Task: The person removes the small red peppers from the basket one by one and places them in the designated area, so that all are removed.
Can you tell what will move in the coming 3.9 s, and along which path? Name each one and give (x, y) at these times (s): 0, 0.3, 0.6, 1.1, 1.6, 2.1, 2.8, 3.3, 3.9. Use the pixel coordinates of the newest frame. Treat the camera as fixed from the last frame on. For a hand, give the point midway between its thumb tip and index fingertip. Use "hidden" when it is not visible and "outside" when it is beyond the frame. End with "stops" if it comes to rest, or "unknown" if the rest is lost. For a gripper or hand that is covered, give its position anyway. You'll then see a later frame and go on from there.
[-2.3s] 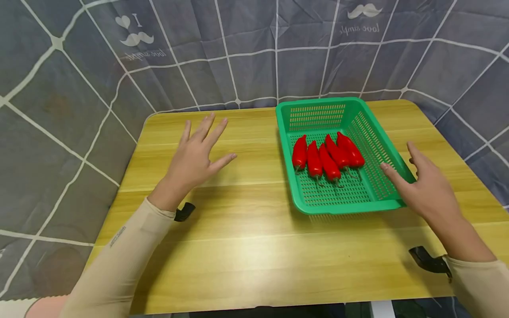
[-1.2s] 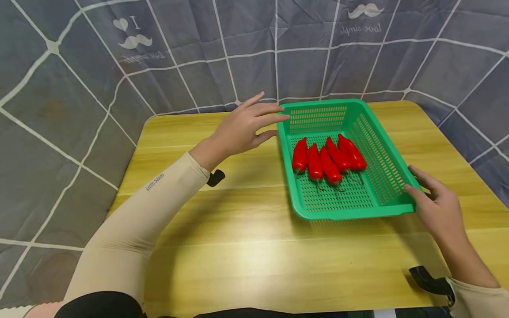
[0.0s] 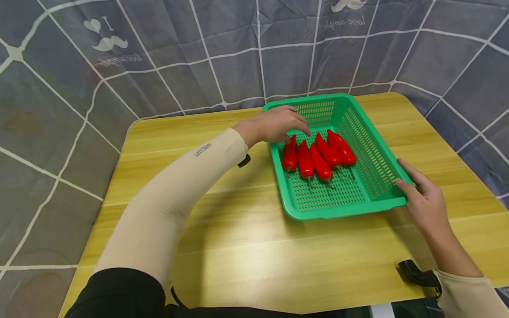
small red pepper: (290, 155) (290, 155) (290, 155) (290, 155) (294, 159) (295, 150) (289, 116) (243, 117) (215, 135)
left hand: (298, 140) (294, 142) (288, 148) (286, 148) (287, 154) (288, 145) (283, 114) (236, 117) (206, 143)

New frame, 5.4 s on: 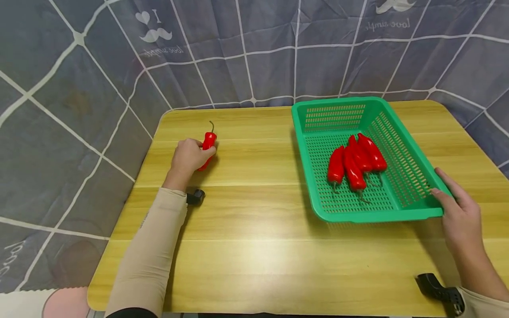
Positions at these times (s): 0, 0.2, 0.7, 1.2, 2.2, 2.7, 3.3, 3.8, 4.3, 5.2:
left hand: (207, 151) (206, 153) (210, 155) (202, 146) (266, 111) (307, 118) (335, 143) (333, 161) (331, 167) (328, 160)

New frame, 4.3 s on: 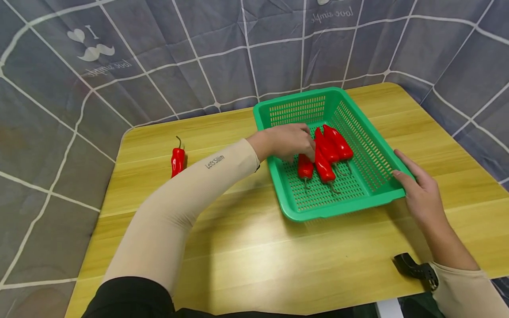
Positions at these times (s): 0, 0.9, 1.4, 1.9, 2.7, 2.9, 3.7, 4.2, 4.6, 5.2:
small red pepper: (305, 163) (303, 163) (302, 163) (315, 142) (223, 108) (213, 116) (196, 155) (197, 159) (202, 165) (203, 166)
left hand: (300, 164) (297, 156) (296, 159) (307, 138) (216, 114) (207, 123) (194, 159) (194, 162) (195, 163) (199, 154)

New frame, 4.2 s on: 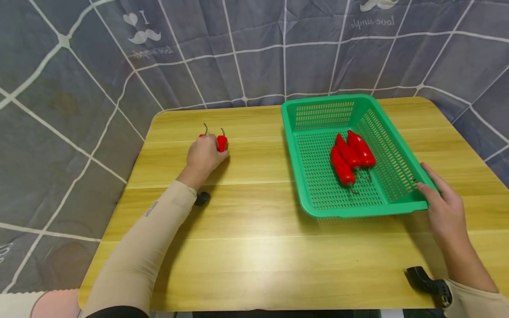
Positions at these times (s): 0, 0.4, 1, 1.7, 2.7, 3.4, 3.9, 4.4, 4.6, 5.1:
left hand: (218, 150) (220, 150) (225, 142) (240, 125) (297, 125) (329, 159) (332, 167) (336, 168) stops

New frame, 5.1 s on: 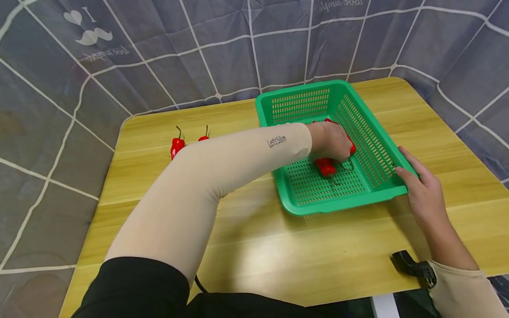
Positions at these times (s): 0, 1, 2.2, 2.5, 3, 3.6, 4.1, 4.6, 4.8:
small red pepper: (324, 165) (329, 158) (286, 100) (233, 103) (171, 121) (138, 159) (144, 166) (146, 161) (146, 161)
left hand: (318, 158) (321, 153) (286, 101) (241, 102) (181, 120) (148, 151) (153, 160) (147, 146) (148, 133)

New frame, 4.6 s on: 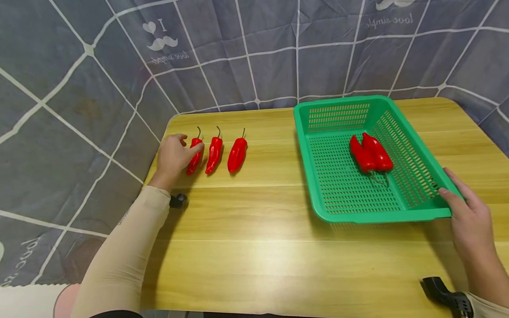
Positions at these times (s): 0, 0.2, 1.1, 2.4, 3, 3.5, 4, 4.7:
small red pepper: (361, 155) (361, 155) (361, 155) (361, 155) (361, 155) (361, 155) (361, 160) (359, 142)
left hand: (191, 141) (194, 129) (275, 105) (352, 155) (355, 160) (352, 161) (351, 161) (352, 143)

